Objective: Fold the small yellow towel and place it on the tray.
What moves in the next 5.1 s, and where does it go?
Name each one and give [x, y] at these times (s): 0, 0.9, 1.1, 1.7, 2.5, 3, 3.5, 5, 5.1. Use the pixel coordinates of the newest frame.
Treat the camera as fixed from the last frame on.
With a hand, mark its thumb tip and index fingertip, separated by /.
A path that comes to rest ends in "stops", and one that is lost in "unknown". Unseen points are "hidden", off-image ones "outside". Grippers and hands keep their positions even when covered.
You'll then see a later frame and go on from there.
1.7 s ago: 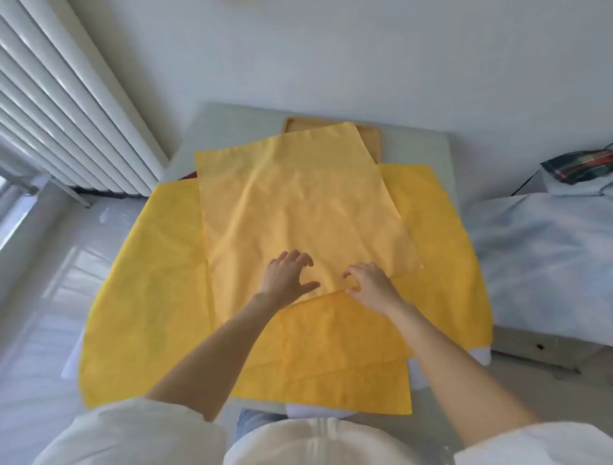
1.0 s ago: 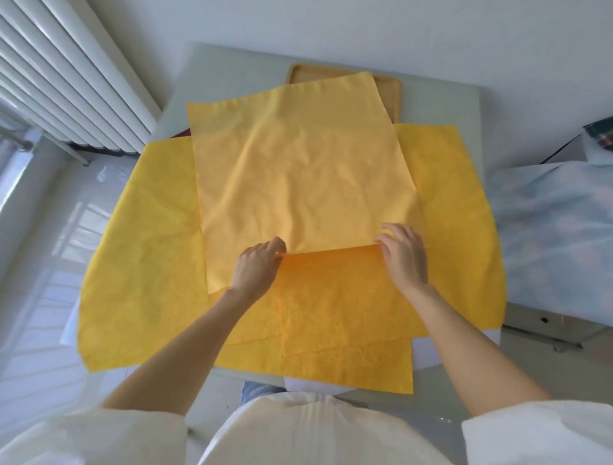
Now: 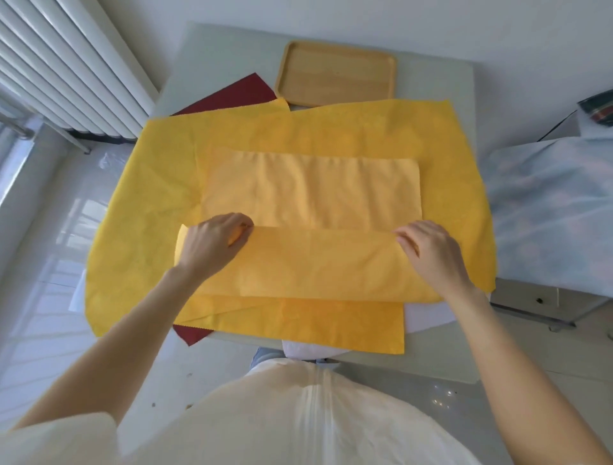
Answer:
small pale yellow towel: [311, 235] [317, 200] [319, 199] [310, 191] [310, 195] [336, 176] [357, 193] [370, 198] [368, 197]
left hand: [250, 227]/[248, 226] [260, 154]/[258, 155] [262, 149]/[260, 151] [260, 159]/[259, 149] [211, 226]/[197, 221] [335, 189]/[329, 177] [356, 250]/[352, 229] [324, 250]/[322, 246] [325, 239]/[324, 238]
right hand: [401, 236]/[399, 234] [398, 164]/[399, 165] [399, 160]/[400, 163] [361, 174]/[360, 162] [280, 252]/[288, 212] [383, 210]/[377, 205] [367, 224]/[381, 225] [384, 266]/[380, 253] [389, 266]/[387, 252]

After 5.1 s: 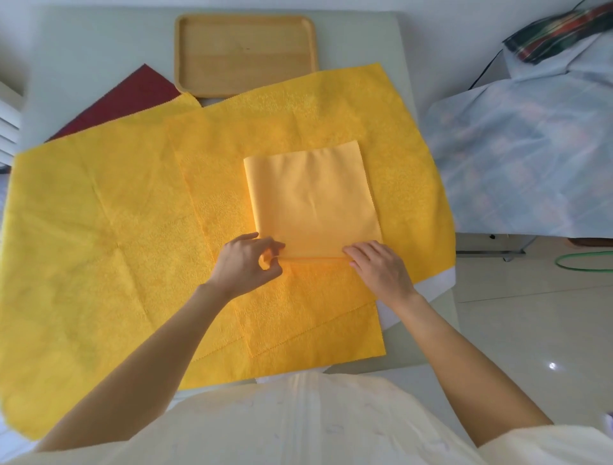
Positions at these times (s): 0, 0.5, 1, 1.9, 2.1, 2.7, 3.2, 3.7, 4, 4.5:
small pale yellow towel: [312, 203] [311, 230] [306, 201] [300, 194] [307, 193] [322, 231] [319, 233] [323, 201] stops
left hand: [275, 260]/[275, 256] [243, 261]/[256, 248] [250, 225]/[246, 230] [254, 193]/[237, 169] [258, 182]/[257, 174] [296, 289]/[301, 242] [293, 257]/[304, 238] [294, 212]/[289, 214] [294, 200]/[287, 211] [293, 203]/[278, 198]
right hand: [352, 264]/[347, 250] [363, 276]/[356, 275] [334, 169]/[331, 170] [335, 158]/[332, 150] [352, 195]/[340, 186] [356, 257]/[341, 236] [352, 260]/[344, 249] [353, 205]/[354, 211] [352, 207]/[355, 192] [343, 195]/[339, 176]

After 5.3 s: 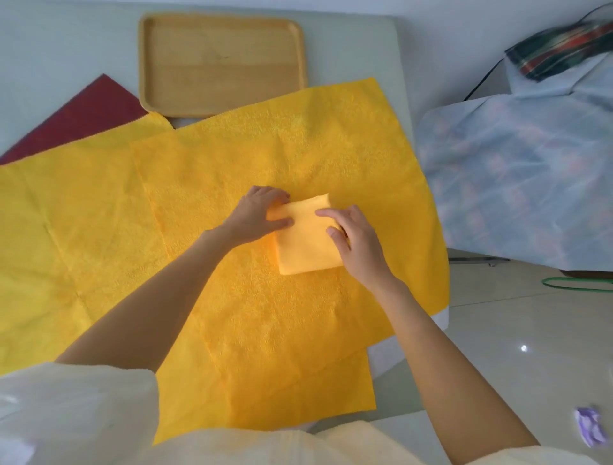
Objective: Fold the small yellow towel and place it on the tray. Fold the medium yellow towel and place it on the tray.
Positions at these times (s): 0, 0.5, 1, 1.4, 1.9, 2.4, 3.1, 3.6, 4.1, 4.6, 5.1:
small pale yellow towel: [307, 235] [263, 46] [262, 58] [266, 65] [265, 58] stops
medium golden yellow towel: [302, 182] [302, 182] [302, 182] [302, 182] [302, 182] [302, 182] [306, 259] [255, 291] [256, 295] [261, 315] [264, 313]
left hand: [294, 224]/[289, 208] [227, 36]/[225, 43] [240, 63]/[233, 37] [242, 66]/[239, 42] [235, 63]/[230, 44] [227, 268]/[222, 239] [222, 336]/[201, 312] [125, 371]/[119, 357] [232, 400]/[236, 385] [190, 409]/[200, 387] [168, 306]/[168, 300]
right hand: [332, 226]/[319, 211] [291, 34]/[288, 12] [283, 53]/[281, 36] [289, 62]/[288, 46] [295, 62]/[304, 38] [281, 264]/[278, 229] [283, 348]/[285, 306] [277, 394]/[263, 356] [279, 383]/[283, 379] [349, 385]/[344, 378] [354, 285]/[351, 279]

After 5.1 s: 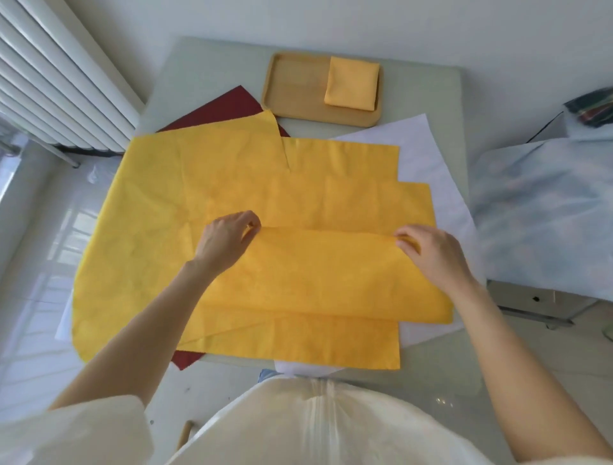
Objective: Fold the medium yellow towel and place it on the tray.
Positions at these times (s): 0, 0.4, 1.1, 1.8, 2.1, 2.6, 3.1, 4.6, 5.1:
medium golden yellow towel: [321, 249] [325, 242] [320, 240] [329, 231] [327, 228] [324, 226] [326, 225] [375, 229] [374, 233]
left hand: [255, 226]/[255, 224] [262, 184]/[263, 183] [264, 169]/[265, 170] [239, 255]/[208, 235] [218, 260]/[192, 250] [211, 247]/[199, 246] [224, 227]/[217, 222] [317, 280]/[332, 269] [319, 288]/[331, 274]
right hand: [397, 242]/[395, 237] [401, 193]/[403, 194] [396, 181]/[397, 182] [297, 276]/[299, 252] [295, 276]/[298, 247] [277, 267]/[285, 244] [354, 272]/[350, 266] [432, 273]/[428, 261] [438, 276]/[434, 262]

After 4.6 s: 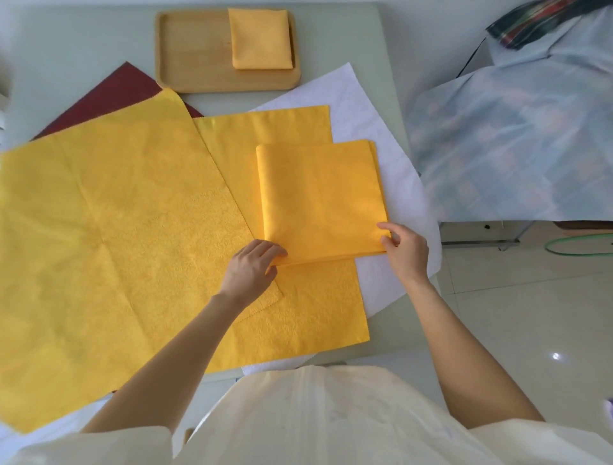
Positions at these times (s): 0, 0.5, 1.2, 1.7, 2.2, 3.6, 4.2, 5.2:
medium golden yellow towel: [322, 201] [323, 205] [322, 204] [316, 187] [312, 177] [322, 214] [325, 197] [322, 184]
left hand: [270, 273]/[282, 257] [274, 280]/[283, 262] [278, 258]/[274, 258] [263, 227]/[266, 213] [261, 195]/[257, 202] [296, 272]/[305, 219] [288, 224]/[298, 205] [301, 189]/[285, 177]
right hand: [385, 236]/[379, 224] [391, 238]/[385, 224] [359, 266]/[355, 259] [374, 203]/[370, 204] [343, 141]/[341, 144] [358, 237]/[341, 222] [356, 211]/[355, 208] [346, 175]/[342, 166]

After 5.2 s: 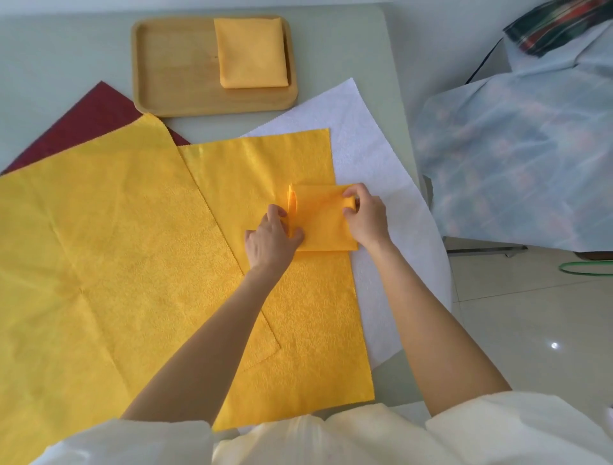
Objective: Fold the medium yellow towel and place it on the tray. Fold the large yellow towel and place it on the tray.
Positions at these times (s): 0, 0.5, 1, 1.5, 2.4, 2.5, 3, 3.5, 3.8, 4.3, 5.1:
medium golden yellow towel: [322, 218] [302, 201] [246, 50] [251, 43] stops
large yellow towel: [82, 290] [82, 290] [82, 290] [82, 290] [82, 290] [82, 290] [111, 290] [119, 285] [221, 260] [246, 273] [245, 283]
left hand: [299, 226]/[281, 213] [288, 205]/[285, 184] [217, 47]/[199, 17] [223, 51]/[226, 19] [201, 75]/[200, 64] [203, 114]/[199, 102] [193, 283]/[158, 251] [196, 281]/[166, 247] [255, 287]/[238, 245] [273, 326]/[268, 290] [237, 392]/[250, 369]
right hand: [349, 208]/[344, 197] [322, 198]/[308, 184] [275, 45]/[271, 15] [271, 30]/[274, 9] [282, 49]/[283, 30] [286, 86]/[283, 77] [223, 246]/[227, 224] [230, 233]/[209, 219] [339, 244]/[331, 225] [325, 333]/[321, 318] [317, 377]/[306, 367]

